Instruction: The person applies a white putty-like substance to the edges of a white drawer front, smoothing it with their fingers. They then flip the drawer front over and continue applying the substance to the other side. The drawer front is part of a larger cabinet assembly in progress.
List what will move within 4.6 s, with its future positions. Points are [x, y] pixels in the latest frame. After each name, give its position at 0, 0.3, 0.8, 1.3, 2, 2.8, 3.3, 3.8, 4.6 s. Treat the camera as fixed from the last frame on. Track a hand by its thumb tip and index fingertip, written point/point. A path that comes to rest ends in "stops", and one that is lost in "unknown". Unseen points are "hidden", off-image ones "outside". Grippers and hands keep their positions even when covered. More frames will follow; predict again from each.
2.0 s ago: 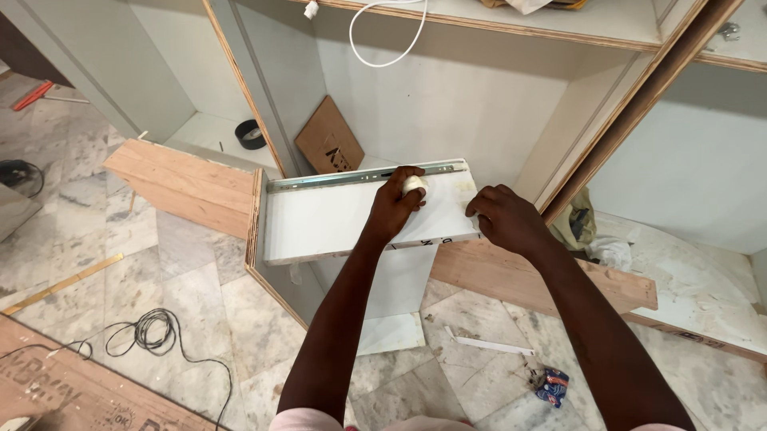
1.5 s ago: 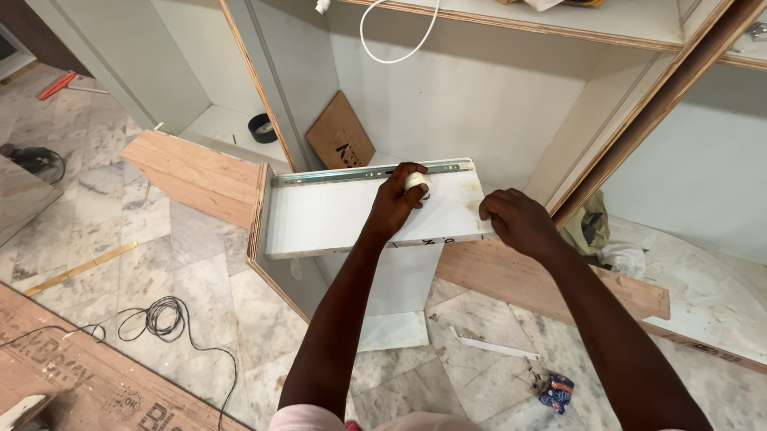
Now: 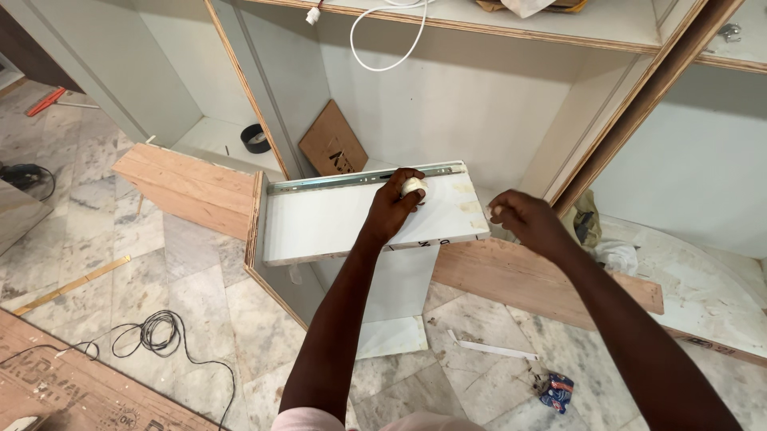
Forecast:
right hand: [498, 208]/[496, 210] [481, 225]/[486, 219] [486, 221]/[476, 223] [483, 223]/[474, 223] [490, 215]/[478, 211] [486, 218]/[487, 214] [474, 225]/[489, 227] [504, 213]/[508, 217] [496, 225]/[492, 227]

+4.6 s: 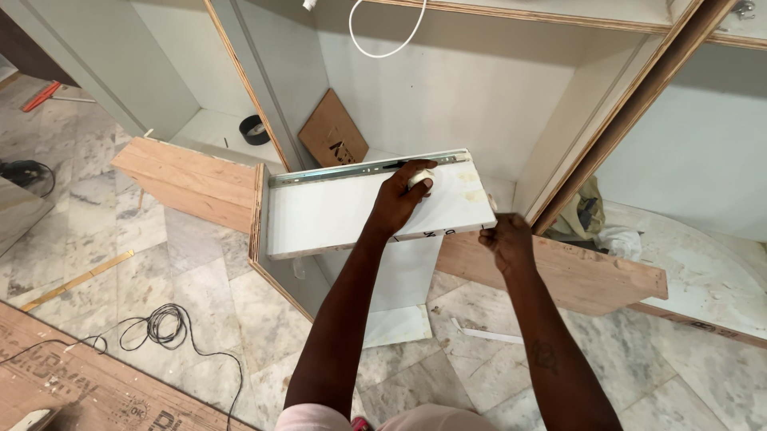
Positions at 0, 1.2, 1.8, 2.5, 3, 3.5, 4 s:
crumpled white wad of tape or putty: [421, 180] [431, 187] [424, 183] [434, 186] [428, 186] [419, 179] [438, 184]
left hand: [431, 179]/[434, 164] [421, 167]/[439, 172] [427, 187]/[433, 157] [432, 190]/[429, 152] [423, 174]/[434, 170] [411, 171]/[421, 158] [447, 192]/[438, 167]
right hand: [498, 214]/[494, 216] [469, 203]/[478, 202] [432, 174]/[442, 170] [450, 159]/[455, 162] [440, 202]/[437, 188] [446, 186]/[447, 179] [450, 171]/[454, 167]

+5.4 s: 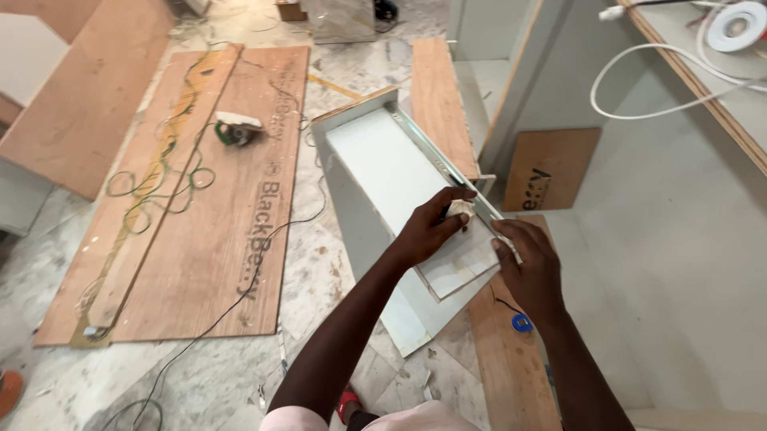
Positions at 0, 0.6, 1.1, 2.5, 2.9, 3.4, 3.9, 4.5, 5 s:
crumpled white wad of tape or putty: [459, 211] [454, 196] [444, 198] [453, 198] [453, 202] [454, 203] [451, 205] stops
left hand: [467, 217]/[475, 197] [465, 224]/[457, 178] [440, 184]/[449, 183] [449, 182]/[461, 177] [449, 177]/[464, 185] [449, 180]/[461, 185] [449, 181]/[460, 186] [449, 181]/[460, 187] [456, 185]/[463, 194]
right hand: [495, 243]/[497, 223] [516, 246]/[508, 228] [483, 255]/[469, 252] [470, 246]/[460, 248] [461, 249]/[462, 247] [479, 255]/[473, 252] [482, 292]/[480, 290] [465, 302]/[460, 298] [449, 296]/[443, 282]

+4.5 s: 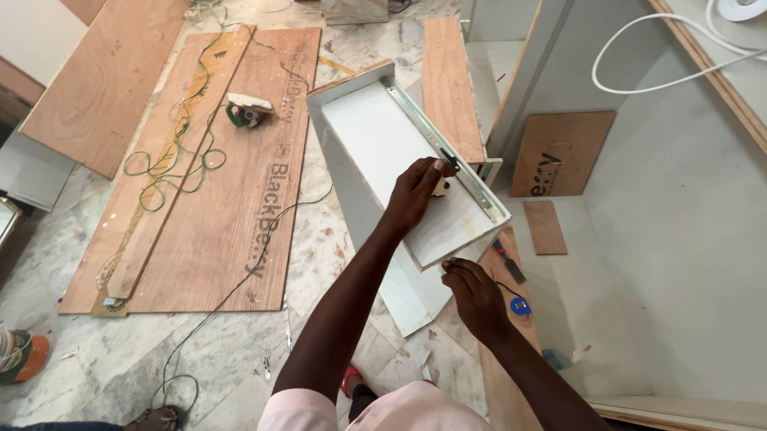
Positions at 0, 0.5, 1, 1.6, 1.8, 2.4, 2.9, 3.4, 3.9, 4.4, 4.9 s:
crumpled white wad of tape or putty: [441, 187] [444, 190] [444, 190] [446, 192] [447, 188] [461, 188] [462, 182] [450, 175] [452, 179] [451, 181] [447, 168]
left hand: [438, 161]/[450, 168] [445, 165]/[453, 176] [445, 165]/[452, 176] [445, 170]/[456, 183] [443, 172]/[460, 171] [466, 204]/[466, 149] [475, 194]/[472, 173] [457, 170]/[459, 163] [454, 170]/[451, 156] [446, 164]/[459, 163] [454, 170]/[447, 142]
right hand: [452, 281]/[447, 277] [439, 276]/[433, 262] [450, 253]/[450, 247] [405, 276]/[409, 286] [425, 298]/[424, 294] [484, 173]/[483, 163] [484, 196]/[479, 188] [495, 206]/[483, 193] [486, 219]/[475, 210] stops

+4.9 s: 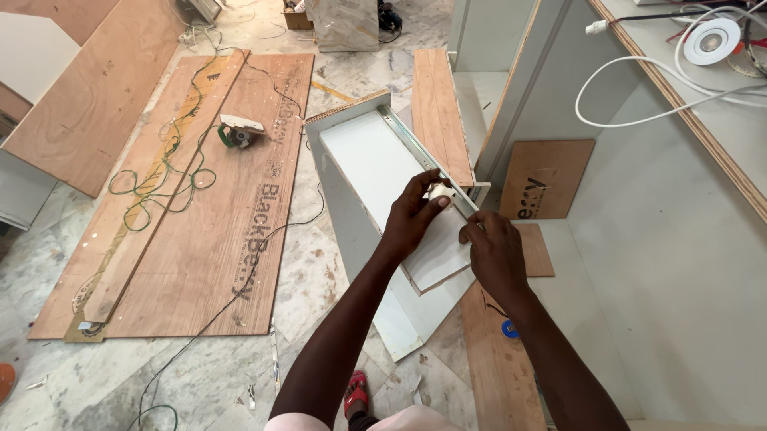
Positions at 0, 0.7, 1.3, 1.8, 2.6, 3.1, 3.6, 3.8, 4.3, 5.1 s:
crumpled white wad of tape or putty: [440, 194] [435, 195] [442, 196] [439, 203] [436, 203] [440, 207] [443, 214] [446, 222] [450, 217] [444, 206]
left hand: [447, 196]/[440, 169] [444, 202]/[439, 173] [448, 201]/[443, 188] [442, 197]/[448, 184] [435, 196]/[443, 190] [441, 201]/[448, 191] [432, 196]/[453, 192] [431, 199]/[456, 196] [447, 223]/[456, 197] [448, 219]/[444, 189]
right hand: [480, 243]/[467, 239] [467, 240]/[466, 234] [486, 243]/[484, 234] [482, 268]/[478, 262] [493, 298]/[480, 286] [421, 294]/[426, 287] [433, 358]/[440, 353] [454, 240]/[460, 246] [463, 204]/[466, 202] [477, 246]/[488, 240]

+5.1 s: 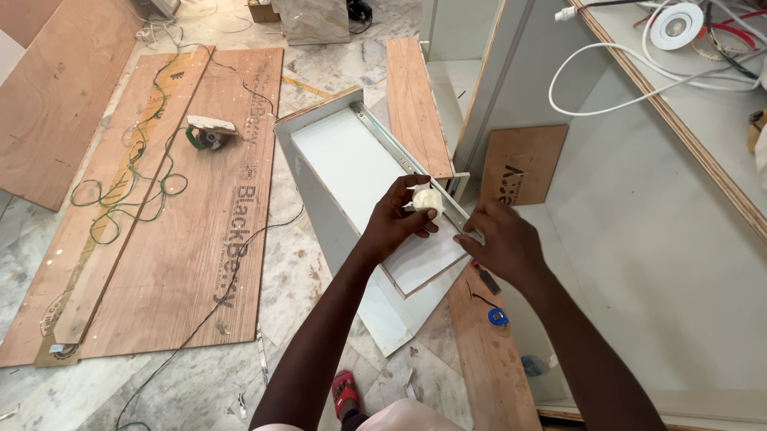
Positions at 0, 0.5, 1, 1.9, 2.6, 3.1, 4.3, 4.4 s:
left hand: [432, 213]/[425, 183] [433, 213]/[428, 195] [435, 215]/[430, 195] [427, 205]/[431, 189] [424, 201]/[436, 195] [422, 201]/[432, 194] [428, 207]/[438, 199] [428, 208]/[438, 200]
right hand: [462, 239]/[472, 232] [486, 236]/[489, 235] [487, 259]/[504, 240] [476, 277]/[474, 266] [455, 269]/[458, 253] [447, 274]/[450, 262] [467, 255]/[459, 249] [462, 254]/[454, 248]

